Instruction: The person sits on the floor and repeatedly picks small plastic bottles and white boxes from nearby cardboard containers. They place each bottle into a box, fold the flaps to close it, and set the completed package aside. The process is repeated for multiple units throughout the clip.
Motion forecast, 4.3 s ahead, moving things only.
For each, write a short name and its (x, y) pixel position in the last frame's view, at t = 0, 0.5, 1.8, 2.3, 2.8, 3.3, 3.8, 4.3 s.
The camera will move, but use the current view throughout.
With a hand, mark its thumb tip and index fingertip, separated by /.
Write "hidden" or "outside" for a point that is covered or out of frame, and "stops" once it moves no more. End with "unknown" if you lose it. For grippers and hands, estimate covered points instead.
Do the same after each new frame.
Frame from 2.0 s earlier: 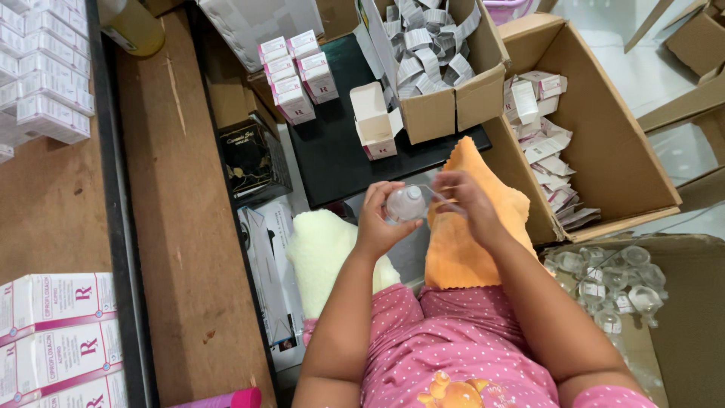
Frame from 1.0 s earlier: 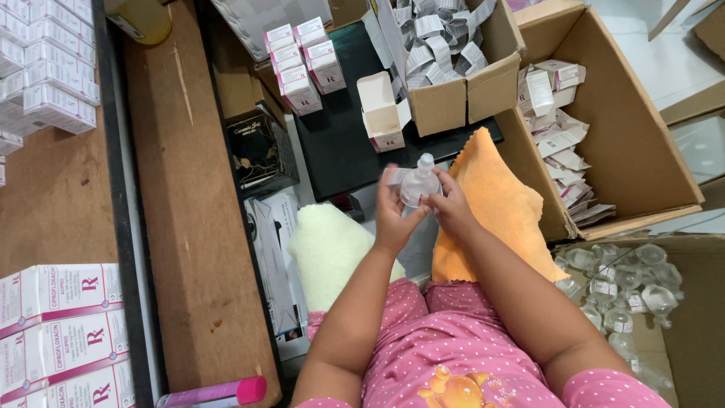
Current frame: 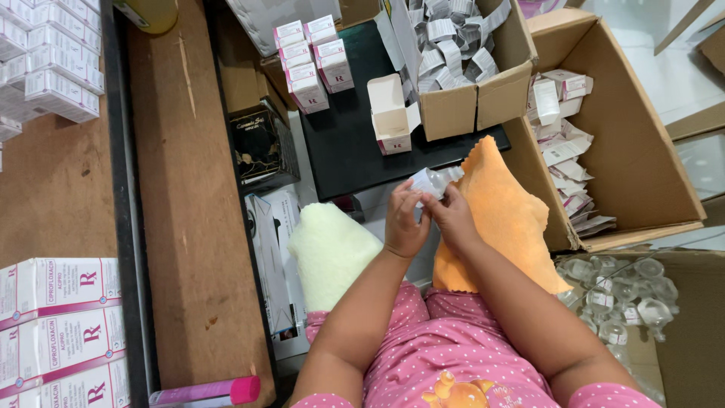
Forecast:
small clear plastic bottle: (434, 182) (453, 155) (387, 134) (386, 132) (390, 140) (389, 141) hidden hidden
white and pink medicine box: (392, 121) (392, 121) (379, 142) (378, 146) (384, 145) stops
folded paper leaflet: (424, 184) (441, 157) hidden hidden hidden hidden hidden hidden
left hand: (428, 205)/(419, 194) (409, 181)/(383, 148) (401, 169)/(365, 143) (395, 175)/(361, 143) (392, 175)/(364, 142) stops
right hand: (426, 196)/(428, 188) (442, 174)/(452, 148) (385, 150)/(396, 118) (381, 159)/(399, 127) (384, 156)/(406, 127) (384, 148)/(391, 131) (398, 134)/(396, 117) (386, 143)/(387, 125)

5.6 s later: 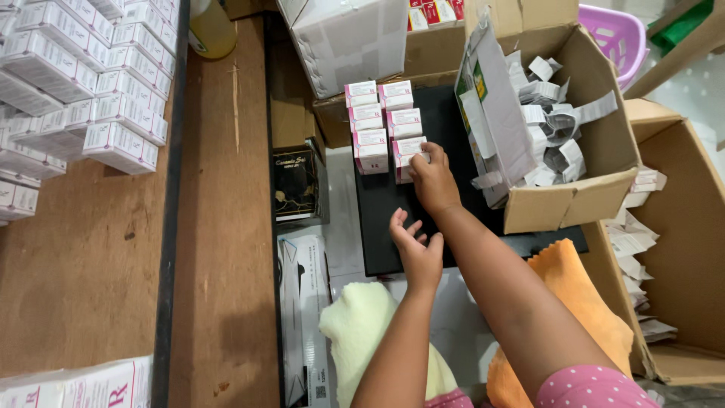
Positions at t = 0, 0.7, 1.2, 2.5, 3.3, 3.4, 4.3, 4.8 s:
white and pink medicine box: (409, 159) (397, 149) (386, 152) stops
small clear plastic bottle: hidden hidden hidden hidden hidden hidden outside (643, 323)
left hand: (438, 234)/(401, 210) (434, 231)/(398, 211) (432, 244)/(400, 219) (649, 403)/(647, 381) (634, 395)/(628, 377) (636, 393)/(629, 374) outside/(664, 382) (667, 346)/(639, 305)
right hand: (412, 172)/(414, 166) (406, 178)/(402, 149) (564, 258)/(569, 249) outside outside outside outside (633, 294)/(634, 293)

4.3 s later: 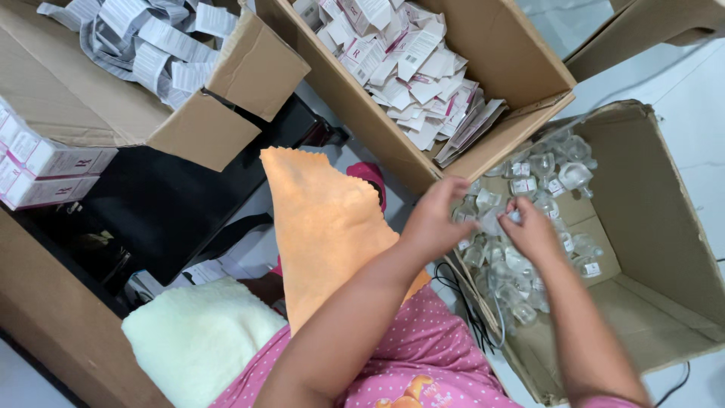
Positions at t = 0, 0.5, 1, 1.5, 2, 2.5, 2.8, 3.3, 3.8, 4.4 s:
small clear plastic bottle: (498, 220) (394, 147) (388, 128) (399, 143) (185, 226) (96, 252) (101, 239) (97, 265) (59, 303) (59, 303)
white and pink medicine box: hidden hidden (446, 95) (451, 71) outside (142, 208) (152, 217) (154, 209) (152, 246) (163, 247)
left hand: (476, 224)/(465, 183) (429, 160)/(385, 131) (424, 141)/(386, 118) (435, 155)/(390, 125) (246, 210)/(176, 211) (127, 228)/(92, 254) (132, 213)/(97, 238) (132, 239)/(63, 263) (161, 277)/(141, 234) (153, 255)/(175, 226)
right hand: (499, 216)/(512, 211) (449, 73)/(455, 67) (423, 122)/(429, 121) (459, 76)/(465, 78) (281, 52)/(315, 17) (179, 206)/(161, 164) (186, 214)/(165, 170) (183, 206)/(163, 162) (176, 225)/(162, 219) (185, 264)/(162, 223)

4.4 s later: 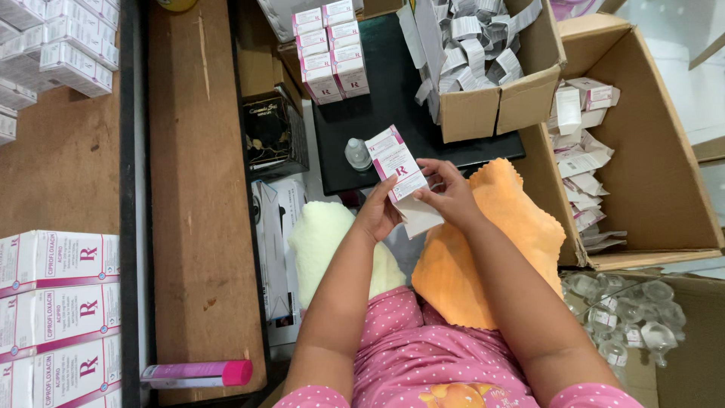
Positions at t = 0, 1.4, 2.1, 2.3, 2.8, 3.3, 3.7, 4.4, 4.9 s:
white and pink medicine box: (400, 177) (383, 163) (388, 161) (389, 161) (406, 166) (398, 159) (403, 158) (400, 154) (403, 161)
left hand: (392, 176)/(404, 172) (387, 179)/(382, 156) (393, 176)/(385, 155) (397, 178)/(387, 156) (416, 190)/(384, 160) (413, 179)/(377, 150) (417, 179)/(378, 147) (413, 173)/(382, 148) (370, 177)/(333, 160)
right hand: (413, 196)/(418, 163) (421, 190)/(428, 172) (421, 188)/(427, 167) (423, 186)/(429, 168) (428, 191)/(433, 165) (464, 161)/(472, 142) (462, 84)/(465, 70) (456, 108)/(454, 98) (473, 88)/(477, 82)

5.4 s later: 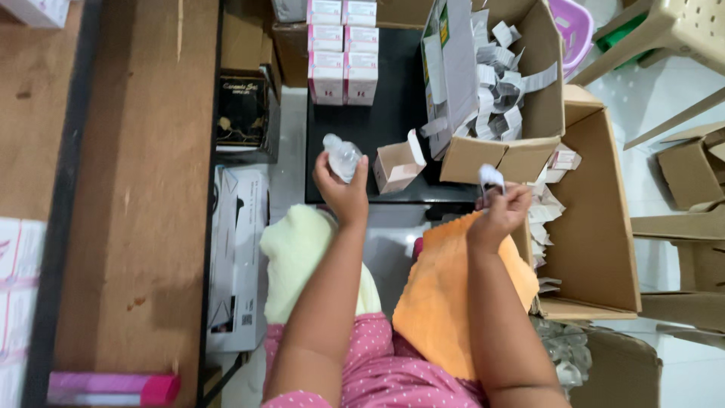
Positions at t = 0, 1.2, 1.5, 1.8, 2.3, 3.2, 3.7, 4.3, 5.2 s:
small clear plastic bottle: (342, 159) (408, 221) (407, 224) (410, 222) (408, 220) (419, 224) (423, 221) (443, 217) (422, 229)
folded paper leaflet: (491, 181) (420, 248) (422, 228) (421, 232) (408, 234) (406, 229) (411, 224) (430, 218) (414, 234)
left hand: (364, 160)/(330, 152) (373, 210)/(410, 200) (370, 214)/(410, 201) (399, 230)/(408, 202) (419, 241)/(399, 202) (425, 243)/(404, 214) (427, 241)/(407, 218) (424, 246)/(416, 221) (410, 206)/(381, 162)
right hand: (504, 183)/(510, 193) (431, 250)/(431, 227) (437, 238)/(438, 214) (435, 239)/(439, 215) (429, 231)/(431, 209) (428, 243)/(428, 210) (431, 242)/(431, 214) (436, 221)/(443, 214) (421, 243)/(428, 221)

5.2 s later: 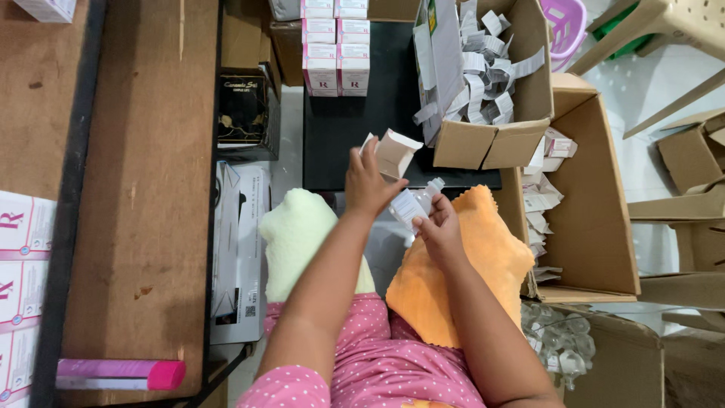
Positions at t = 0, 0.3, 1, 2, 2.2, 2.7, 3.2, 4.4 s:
small clear plastic bottle: (416, 204) (392, 168) (395, 144) (396, 146) hidden hidden hidden hidden
white and pink medicine box: (392, 155) (393, 147) (392, 136) (394, 144) (401, 143) (413, 134) (414, 153) (398, 139)
folded paper leaflet: (408, 210) (384, 177) hidden hidden hidden hidden hidden hidden
left hand: (404, 183)/(374, 141) (409, 175)/(380, 146) (406, 177)/(376, 143) (405, 190)/(382, 149) (408, 185)/(386, 147) (418, 169)/(396, 134) (404, 182)/(401, 145) (392, 171)/(386, 126)
right hand: (414, 218)/(421, 197) (392, 187)/(404, 160) (388, 159)/(406, 128) (394, 167)/(407, 137) (400, 150)/(411, 135) (402, 156)/(404, 142) (424, 146)/(423, 136) (392, 171)/(396, 151)

